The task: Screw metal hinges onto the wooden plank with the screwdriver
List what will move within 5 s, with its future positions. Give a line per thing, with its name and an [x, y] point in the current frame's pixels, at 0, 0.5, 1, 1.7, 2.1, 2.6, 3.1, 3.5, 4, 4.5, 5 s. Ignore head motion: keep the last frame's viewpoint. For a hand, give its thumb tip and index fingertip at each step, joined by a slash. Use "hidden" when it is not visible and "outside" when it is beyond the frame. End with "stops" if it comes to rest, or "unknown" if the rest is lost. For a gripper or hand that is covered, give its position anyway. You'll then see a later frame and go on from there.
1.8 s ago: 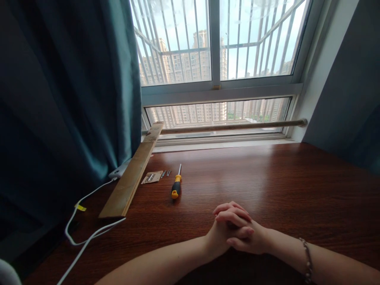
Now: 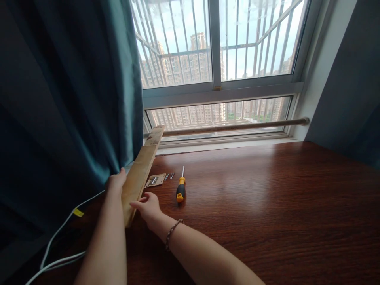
long wooden plank: [140, 170] [151, 160] [200, 163] [248, 171] [246, 167] [243, 167] stops
yellow and black screwdriver: [182, 187] [182, 187] [182, 187] [182, 187] [182, 187] [182, 187] [185, 185] [225, 181] [279, 179] [276, 185] [276, 186]
right hand: [130, 206]/[140, 194] [128, 207]/[138, 197] [194, 204]/[199, 195] [265, 204]/[259, 198] [261, 196]/[255, 191] [266, 186]/[266, 178] [227, 201]/[226, 202] [219, 189]/[221, 184] [276, 182]/[275, 183] [275, 189]/[275, 187] [275, 190]/[276, 187]

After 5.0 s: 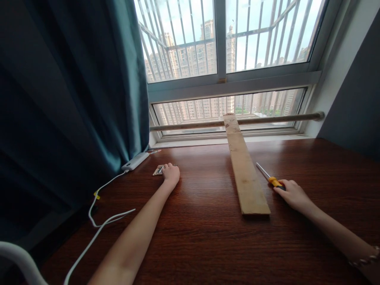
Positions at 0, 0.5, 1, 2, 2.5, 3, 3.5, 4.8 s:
bunch of metal screws: [175, 168] [177, 170] [179, 172] [227, 183] [228, 180] [228, 183] [249, 163] [293, 171]
left hand: [176, 167]/[174, 169] [181, 166]/[178, 165] [184, 173]/[180, 172] [230, 181]/[229, 182] [229, 184]/[228, 182] [229, 185]/[229, 181] [229, 184]/[228, 175] [225, 188]/[229, 189]
right hand: [275, 187]/[276, 184] [273, 186]/[275, 183] [271, 187]/[273, 186] [229, 183]/[225, 181] [228, 185]/[229, 184] [228, 185]/[230, 184] [253, 166]/[253, 165] [293, 171]/[297, 174]

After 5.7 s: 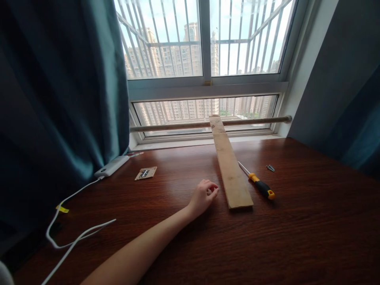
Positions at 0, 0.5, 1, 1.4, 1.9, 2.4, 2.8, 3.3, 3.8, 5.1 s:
long wooden plank: [229, 161] [228, 162] [228, 164] [228, 162] [227, 165] [225, 164] [225, 164] [225, 164] [225, 164] [230, 172]
small cardboard piece: [145, 173] [145, 173] [145, 173] [149, 172] [149, 172] [178, 172] [199, 182] [196, 181] [196, 179] [222, 139]
metal hinge: [145, 173] [145, 173] [145, 173] [147, 172] [147, 172] [174, 171] [194, 181] [197, 184] [204, 182] [228, 144]
left hand: [218, 189]/[219, 192] [228, 186]/[225, 191] [220, 185]/[217, 191] [155, 169]/[145, 165] [155, 173]/[143, 171] [183, 177]/[175, 166] [199, 184]/[193, 172] [200, 189]/[199, 181] [198, 183]/[198, 179] [221, 166]/[216, 163]

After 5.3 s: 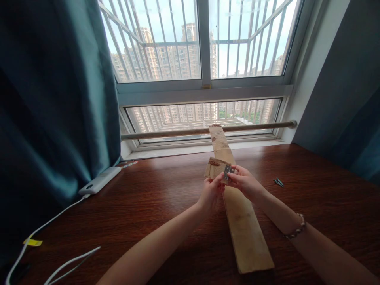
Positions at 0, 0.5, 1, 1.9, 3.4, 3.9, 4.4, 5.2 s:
small cardboard piece: [217, 169] [206, 167] stops
metal hinge: [228, 173] [226, 165] [220, 168] stops
left hand: [224, 173]/[224, 174] [213, 167]/[212, 168] [215, 169]/[215, 169] [219, 172]/[217, 168] [219, 172]/[216, 170] stops
right hand: [227, 173]/[227, 169] [224, 161]/[225, 161] [220, 164]/[221, 163] [221, 171]/[217, 168] unknown

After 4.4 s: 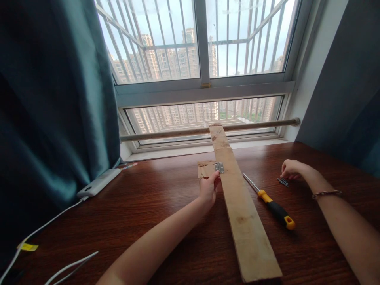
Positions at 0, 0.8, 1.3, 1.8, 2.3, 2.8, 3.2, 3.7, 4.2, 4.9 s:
metal screw: hidden [272, 162] [219, 163] [219, 164] stops
metal screw: hidden hidden hidden hidden hidden hidden hidden hidden [279, 177] [221, 163]

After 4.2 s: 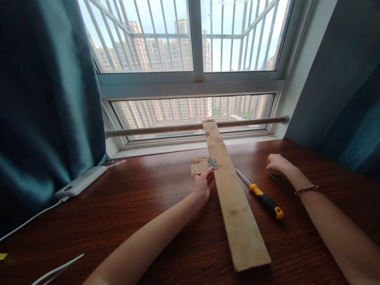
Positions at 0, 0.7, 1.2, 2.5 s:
metal screw: [268, 172] [215, 158] [213, 160] [213, 161]
right hand: [270, 168]/[269, 168] [216, 156]/[213, 156] [214, 158]/[212, 152] [252, 196]/[255, 188]

